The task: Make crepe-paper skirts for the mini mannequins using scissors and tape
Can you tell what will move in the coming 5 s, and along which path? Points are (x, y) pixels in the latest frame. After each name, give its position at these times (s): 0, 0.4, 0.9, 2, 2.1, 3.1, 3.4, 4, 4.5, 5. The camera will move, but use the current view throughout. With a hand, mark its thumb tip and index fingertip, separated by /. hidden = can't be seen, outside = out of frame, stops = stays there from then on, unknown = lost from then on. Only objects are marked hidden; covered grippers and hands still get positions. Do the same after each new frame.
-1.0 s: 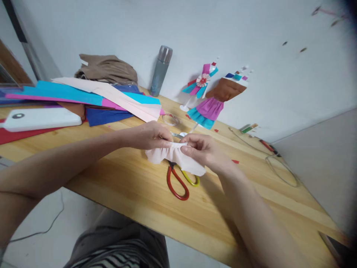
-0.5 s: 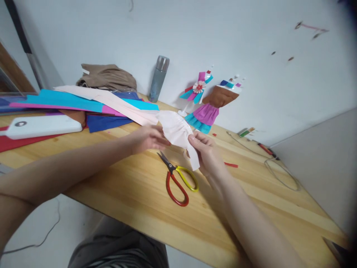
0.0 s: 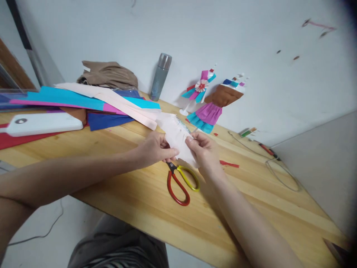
pale pink pleated crepe-paper skirt: (178, 139) (178, 138) (170, 160) (175, 155) (175, 155) (172, 158) (171, 158) (173, 158) stops
thin white tape roll: (181, 130) (183, 125) (174, 138) (173, 134) (173, 134) (173, 133) (172, 134) (173, 135) (175, 135) (176, 137)
left hand: (180, 154)/(175, 156) (174, 131)/(168, 143) (171, 134)/(169, 141) (171, 145)/(162, 151) (170, 146)/(161, 152) (170, 147)/(161, 149) (171, 145)/(163, 150) (172, 146)/(163, 151) (173, 146)/(165, 153) (173, 152)/(162, 157)
right hand: (185, 137)/(188, 141) (185, 137)/(189, 140) (177, 152)/(179, 150) (183, 144)/(189, 149) (182, 146)/(187, 149) (182, 149)/(181, 152) (182, 149)/(180, 154) (181, 148)/(180, 151) (182, 147)/(189, 151) (181, 150)/(189, 153)

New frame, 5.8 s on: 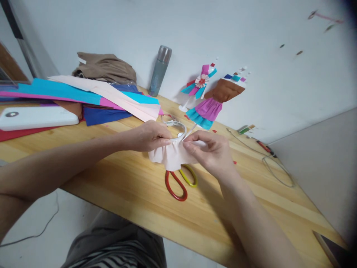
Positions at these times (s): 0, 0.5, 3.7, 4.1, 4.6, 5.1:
pale pink pleated crepe-paper skirt: (174, 154) (175, 154) (172, 159) (168, 155) stops
right hand: (184, 143)/(185, 147) (185, 141)/(189, 145) (178, 143)/(196, 148) (179, 142)/(184, 144) (176, 144)/(178, 148) (177, 142)/(182, 147)

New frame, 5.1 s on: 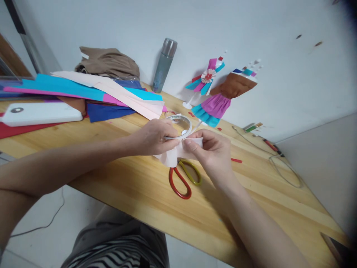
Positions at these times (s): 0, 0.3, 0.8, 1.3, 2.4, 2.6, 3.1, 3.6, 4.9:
pale pink pleated crepe-paper skirt: (173, 154) (174, 153) (180, 153) (175, 156) (178, 154) (179, 155) (181, 145) (182, 137) (186, 153)
thin white tape roll: (178, 127) (179, 128) (182, 129) (181, 129) (182, 128) (181, 130) (181, 123) (179, 118) (180, 132)
left hand: (178, 139)/(168, 145) (176, 140)/(168, 146) (179, 142)/(168, 148) (180, 140)/(168, 146) (180, 142)/(169, 148) (179, 145)/(168, 150) (178, 135)/(170, 142) (177, 128)/(167, 137) (177, 145)/(169, 149)

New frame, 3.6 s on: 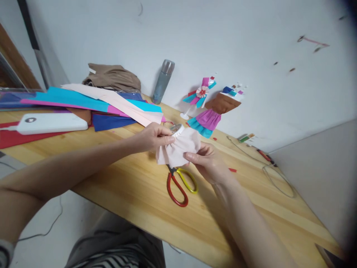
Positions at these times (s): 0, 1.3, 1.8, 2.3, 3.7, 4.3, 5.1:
pale pink pleated crepe-paper skirt: (178, 147) (182, 162) (187, 168) (182, 161) (173, 160) stops
thin white tape roll: (176, 130) (178, 143) (181, 147) (184, 139) (175, 138) (176, 136) (178, 138)
left hand: (175, 140)/(166, 147) (174, 154)/(167, 158) (176, 162)/(177, 157) (172, 145)/(169, 152) (170, 146)/(165, 152) stops

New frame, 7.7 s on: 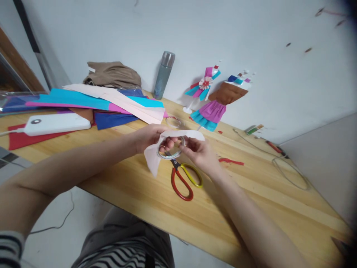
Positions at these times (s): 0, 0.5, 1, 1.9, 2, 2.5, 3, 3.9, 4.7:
pale pink pleated crepe-paper skirt: (165, 141) (190, 156) (172, 122) (171, 108) (172, 113) (182, 129) (181, 126) hidden (170, 107)
thin white tape roll: (171, 147) (178, 147) (160, 124) (157, 116) (158, 119) (168, 135) (166, 131) hidden (153, 118)
red and yellow scissors: (184, 177) (184, 177) (184, 177) (196, 138) (202, 136) (201, 139) (202, 137) (194, 136) (188, 141)
left hand: (172, 135)/(175, 141) (181, 142)/(181, 151) (162, 112)/(168, 113) (158, 107)/(165, 104) (159, 109)/(167, 108) (171, 125)/(179, 122) (171, 125)/(175, 122) unknown

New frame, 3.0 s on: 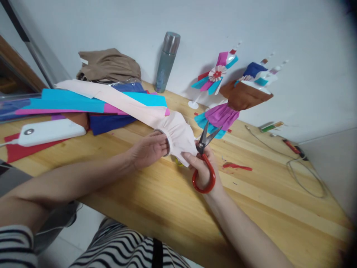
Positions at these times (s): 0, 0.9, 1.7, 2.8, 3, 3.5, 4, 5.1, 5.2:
pale pink pleated crepe-paper skirt: (180, 137) hidden (167, 117) (167, 118) (167, 118) (167, 121) (168, 125) (170, 127) (170, 127)
thin white tape roll: (163, 143) hidden (148, 131) (147, 131) (147, 131) (146, 131) (148, 134) stops
red and yellow scissors: (202, 159) (193, 160) (184, 167) (185, 170) (185, 170) (184, 170) hidden hidden (186, 170)
right hand: (184, 153)/(191, 148) (187, 155)/(184, 149) (187, 155)/(167, 156) (182, 155)/(169, 163) (181, 154)/(170, 165) (179, 155)/(170, 167) unknown

